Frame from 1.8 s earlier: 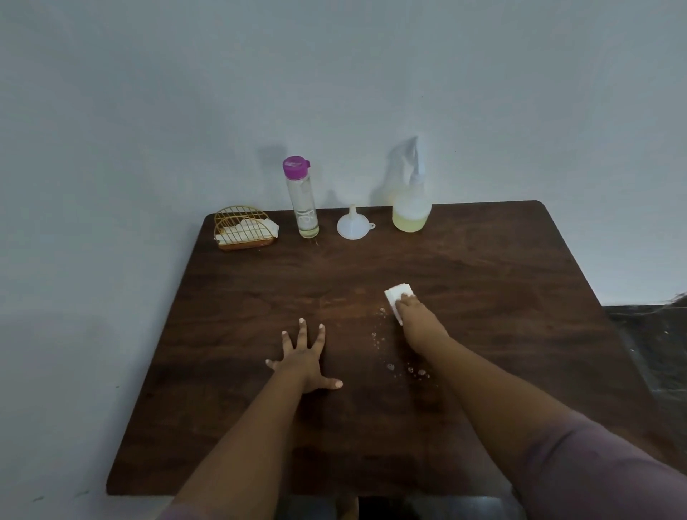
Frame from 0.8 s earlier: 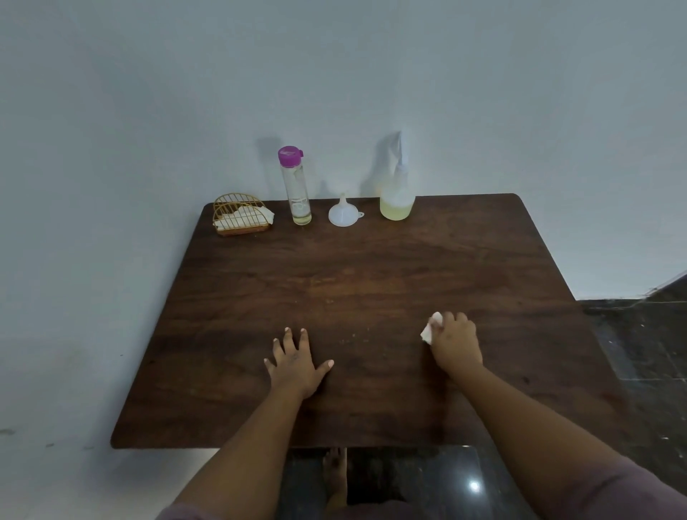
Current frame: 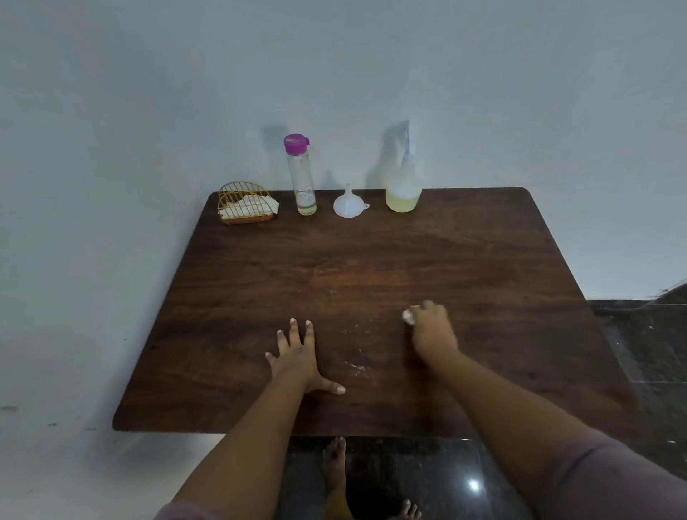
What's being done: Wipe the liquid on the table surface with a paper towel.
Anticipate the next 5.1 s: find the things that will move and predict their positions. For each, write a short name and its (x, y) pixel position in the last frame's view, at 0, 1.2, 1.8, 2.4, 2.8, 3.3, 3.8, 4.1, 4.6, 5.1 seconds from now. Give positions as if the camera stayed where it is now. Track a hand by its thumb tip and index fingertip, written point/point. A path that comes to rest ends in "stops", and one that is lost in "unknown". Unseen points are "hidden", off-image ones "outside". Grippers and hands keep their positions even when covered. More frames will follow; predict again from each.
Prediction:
white paper towel: (409, 316) (382, 333) (324, 332) (319, 332) (440, 298) (349, 328) (369, 307) (345, 309) (334, 323) (311, 358)
left hand: (344, 393)/(306, 321) (337, 393)/(303, 333) (309, 370)/(285, 310) (295, 361)/(277, 300) (306, 357)/(291, 297) (329, 352)/(314, 293) (315, 348)/(294, 294) (302, 351)/(283, 294) (294, 381)/(281, 309) (291, 387)/(270, 316)
right hand: (419, 318)/(412, 308) (387, 338)/(386, 335) (334, 327)/(327, 325) (326, 333)/(318, 328) (428, 296)/(444, 300) (362, 332)/(353, 322) (373, 319)/(377, 303) (355, 315)/(350, 308) (334, 331)/(339, 318) (311, 352)/(318, 358)

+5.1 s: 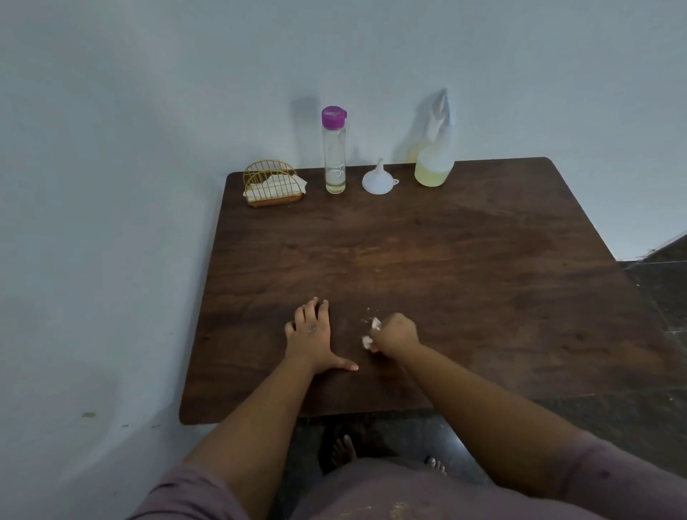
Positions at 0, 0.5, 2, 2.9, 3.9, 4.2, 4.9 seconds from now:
white paper towel: (370, 337) (363, 346) (363, 328) (419, 285) (477, 275) (359, 325) (364, 370)
left hand: (358, 367)/(323, 298) (355, 354)/(318, 292) (302, 295)/(297, 258) (313, 312)/(313, 287) (341, 308)/(339, 282) (334, 307)/(335, 284) (312, 309)/(314, 286)
right hand: (370, 331)/(376, 337) (378, 360)/(358, 347) (362, 325)/(362, 326) (416, 286)/(415, 277) (479, 281)/(480, 274) (365, 324)/(357, 314) (371, 363)/(365, 371)

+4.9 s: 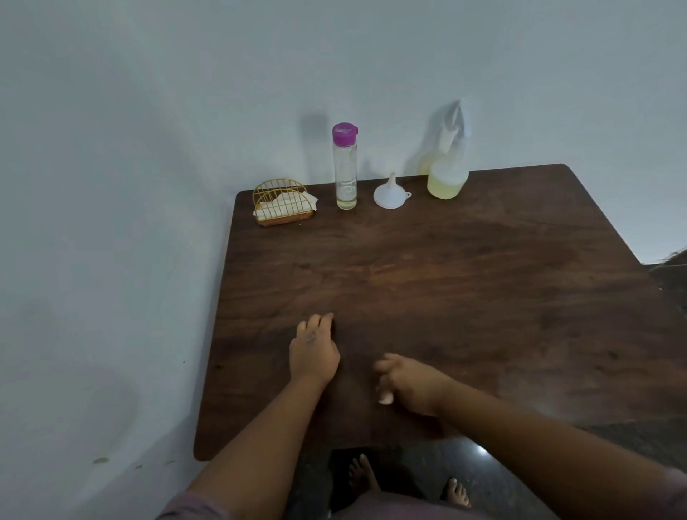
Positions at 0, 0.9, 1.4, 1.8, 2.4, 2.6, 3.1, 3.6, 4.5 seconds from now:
white paper towel: (385, 398) (516, 391) (518, 374) (441, 339) (504, 383) (444, 440) (599, 397) (636, 318) (679, 255)
left hand: (328, 333)/(329, 309) (419, 411)/(418, 373) (426, 411)/(415, 374) (399, 394)/(391, 358) (423, 405)/(420, 367) (431, 419)/(426, 376) (540, 394)/(532, 358) (607, 315)/(599, 286) (657, 238)/(657, 224)
right hand: (393, 391)/(387, 399) (524, 397)/(515, 387) (506, 390)/(505, 373) (452, 340)/(438, 328) (522, 385)/(503, 378) (450, 441)/(433, 432) (599, 407)/(592, 385) (628, 326)/(631, 316) (682, 252)/outside

